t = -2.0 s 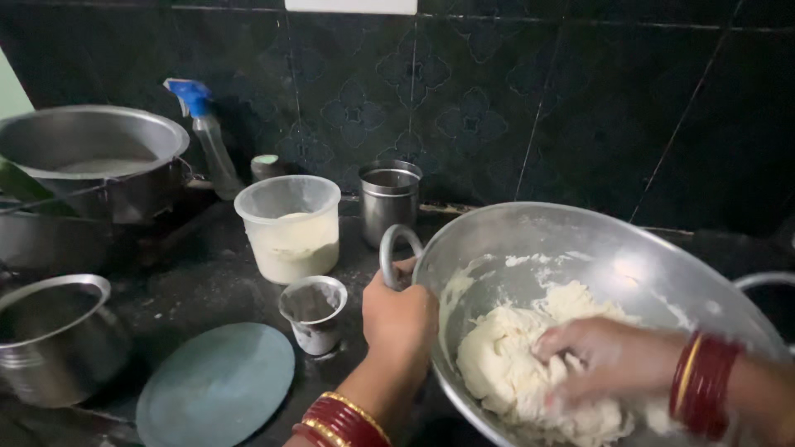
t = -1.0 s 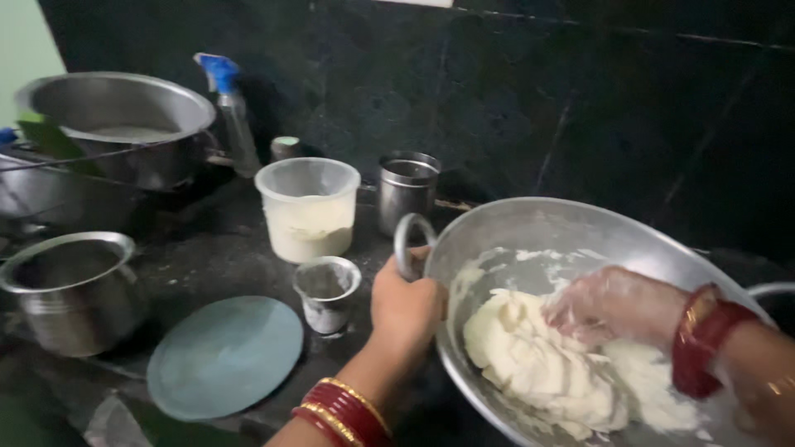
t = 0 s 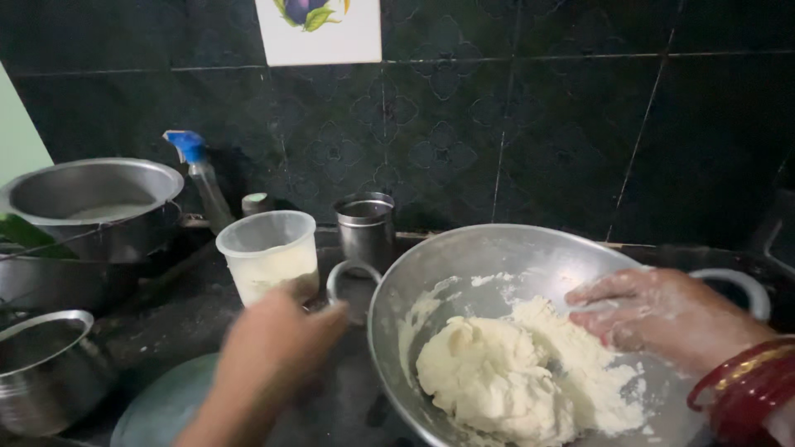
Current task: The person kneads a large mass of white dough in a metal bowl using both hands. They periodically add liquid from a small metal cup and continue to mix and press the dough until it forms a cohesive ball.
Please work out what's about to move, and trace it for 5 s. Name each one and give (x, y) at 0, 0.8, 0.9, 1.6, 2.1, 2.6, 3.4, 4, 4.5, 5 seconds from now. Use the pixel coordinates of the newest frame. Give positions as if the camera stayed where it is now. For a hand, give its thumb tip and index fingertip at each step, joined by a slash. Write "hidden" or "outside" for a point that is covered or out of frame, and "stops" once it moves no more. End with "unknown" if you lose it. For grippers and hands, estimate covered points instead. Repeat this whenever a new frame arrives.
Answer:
cylindrical steel oil cup: (366, 231) (365, 235) (369, 237) (488, 163) (568, 197) (588, 213) (611, 219) (608, 223) (550, 208) (418, 202)
left hand: (341, 308)/(313, 287) (369, 231)/(351, 224) (362, 224)/(350, 221) (490, 196)/(476, 169) (554, 251)/(539, 223) (565, 263)/(553, 246) (575, 270)/(570, 258) (570, 272)/(565, 261) (540, 258)/(524, 224) (424, 191)/(403, 181)
right hand: (582, 325)/(576, 305) (600, 320)/(615, 331) (588, 312)/(603, 328) (585, 323)/(550, 294) (597, 330)/(546, 300) (606, 337)/(551, 302) (626, 338)/(572, 301) (625, 337)/(568, 303) (612, 321)/(579, 286) (619, 310)/(630, 312)

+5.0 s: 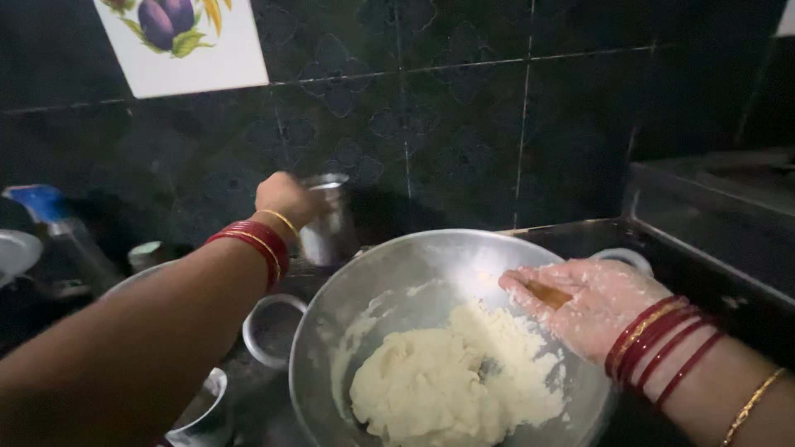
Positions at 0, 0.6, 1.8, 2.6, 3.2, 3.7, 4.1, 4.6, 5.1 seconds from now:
white dough: (426, 387) (426, 387) (422, 388) (397, 366) (444, 299) (435, 386) (506, 348) (422, 384) (501, 371)
large two-handled metal bowl: (453, 350) (453, 350) (452, 344) (459, 345) (465, 341) (461, 327) (451, 321) stops
cylindrical steel oil cup: (323, 220) (322, 252) (293, 259) stops
left hand: (327, 208)/(305, 200) (328, 249)/(304, 232) (342, 420)/(345, 364) (359, 408)/(327, 323) (348, 404)/(327, 329) (349, 408)/(338, 321) (341, 412)/(341, 326) (345, 413)/(341, 333) (344, 402)/(310, 325)
right hand: (520, 295)/(531, 294) (527, 307)/(534, 316) (530, 394)/(510, 379) (407, 377)/(393, 330) (463, 324)/(449, 266) (377, 337)/(374, 351) (492, 338)/(497, 328) (397, 359)/(399, 371) (519, 364)/(517, 329)

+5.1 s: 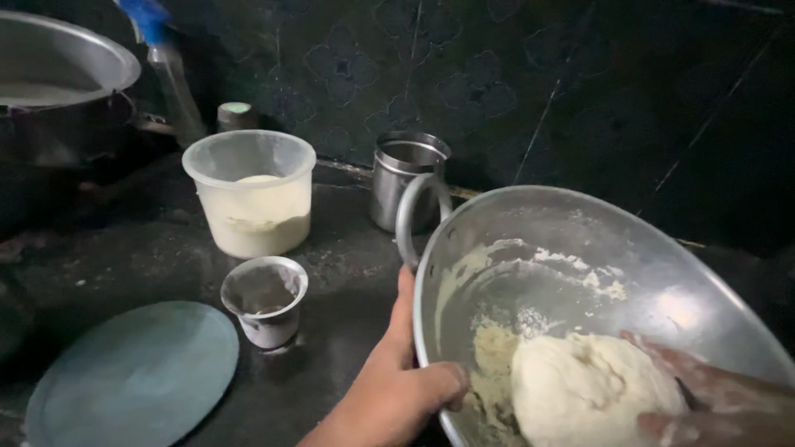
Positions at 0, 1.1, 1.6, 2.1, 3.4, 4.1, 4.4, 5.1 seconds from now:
white dough: (594, 391) (557, 369) (511, 342) (567, 393) (539, 405) (551, 364) (540, 359) (579, 399)
large two-handled metal bowl: (596, 333) (603, 331) (596, 320) (628, 375) (648, 373) (625, 363) (637, 370) (634, 370)
left hand: (455, 380)/(417, 270) (465, 388)/(429, 247) (448, 374)/(428, 251) (435, 381)/(425, 274) (450, 377)/(454, 306) (442, 364)/(439, 281) (440, 363)/(435, 267) (443, 368)/(439, 276)
right hand: (628, 396)/(627, 352) (596, 395)/(591, 345) (507, 374)/(509, 341) (526, 280)/(542, 268) (539, 357)/(516, 337) (584, 405)/(578, 342) (566, 404)/(576, 408) (472, 310)/(483, 314)

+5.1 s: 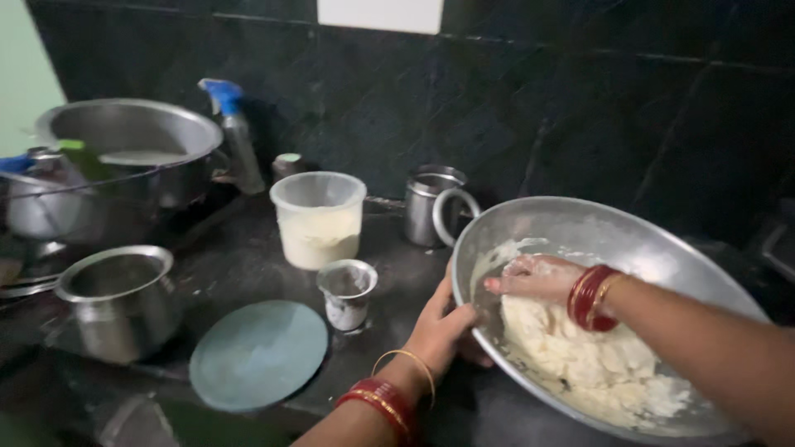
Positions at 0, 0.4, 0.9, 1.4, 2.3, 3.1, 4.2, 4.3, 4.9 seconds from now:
white dough: (574, 341) (636, 359) (606, 360) (552, 324) (609, 300) (639, 279) (574, 332) (568, 332) (563, 337)
left hand: (478, 312)/(468, 261) (478, 320)/(469, 265) (489, 319)/(492, 295) (489, 317)/(488, 289) (621, 298)/(570, 273) (604, 258)/(544, 252) (549, 315)/(522, 279) (536, 306)/(514, 279) (553, 251)/(549, 238)
right hand: (493, 284)/(501, 292) (639, 397)/(681, 362) (603, 359)/(567, 332) (548, 296)/(532, 268) (628, 275)/(584, 258) (647, 248)/(620, 256) (588, 368)/(572, 364) (587, 359)/(568, 365) (584, 354)/(574, 350)

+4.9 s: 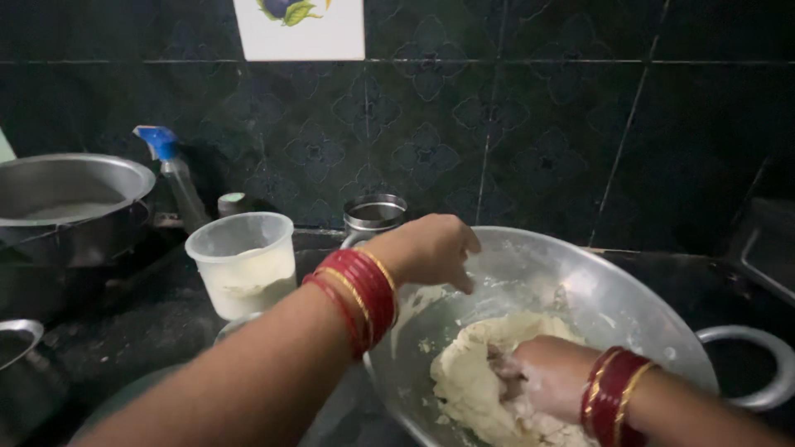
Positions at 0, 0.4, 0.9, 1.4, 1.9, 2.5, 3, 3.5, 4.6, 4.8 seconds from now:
cylindrical steel oil cup: (375, 227) (375, 227) (385, 232) (367, 212) (449, 184) (525, 217) (537, 215) stops
left hand: (473, 286)/(473, 268) (345, 188)/(339, 188) (378, 240)/(366, 231) (366, 195)/(349, 184) (439, 205)/(435, 181) (503, 264)/(493, 239) (511, 267)/(501, 246) (508, 262)/(502, 250) (505, 263)/(504, 254) (501, 262)/(499, 254)
right hand: (524, 400)/(515, 394) (556, 282)/(576, 303) (572, 307)/(560, 304) (552, 278)/(564, 325) (578, 270)/(545, 279) (590, 280)/(539, 283) (592, 281)/(540, 282) (592, 280)/(545, 281) stops

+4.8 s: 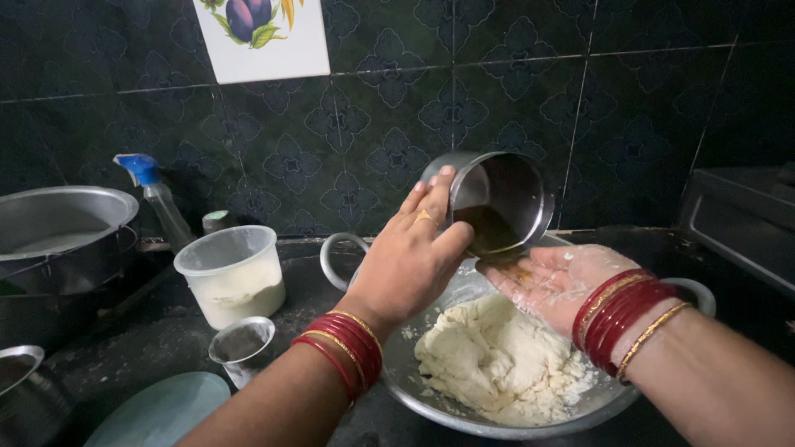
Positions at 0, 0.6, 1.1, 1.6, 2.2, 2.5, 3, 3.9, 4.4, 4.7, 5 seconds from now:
white dough: (494, 353) (494, 353) (494, 353) (494, 353) (478, 355) (486, 344) (488, 312) (537, 377) (492, 386) (479, 341) (508, 304)
large two-handled metal bowl: (509, 333) (509, 333) (509, 333) (509, 333) (509, 333) (522, 326) (515, 328) (517, 336) (542, 340) (534, 332) (526, 341)
cylindrical steel oil cup: (491, 202) (423, 187) (334, 200) (342, 244) stops
left hand: (461, 243)/(458, 235) (426, 196)/(411, 175) (333, 189)/(318, 175) (336, 232)/(319, 226) (359, 297)/(345, 311) (412, 363)/(392, 307) (409, 375)/(391, 323) (402, 382)/(379, 317) (414, 365)/(394, 291) (416, 378)/(393, 306) (387, 361)/(318, 305)
right hand: (543, 250)/(509, 256) (543, 237)/(515, 248) (495, 256)/(486, 254) (505, 258)/(497, 258) (468, 372)/(457, 303) (483, 334)/(475, 300) (513, 345)/(483, 302) (511, 387)/(527, 317) (512, 389)/(469, 375) (462, 314)/(448, 304) (498, 267)/(486, 262)

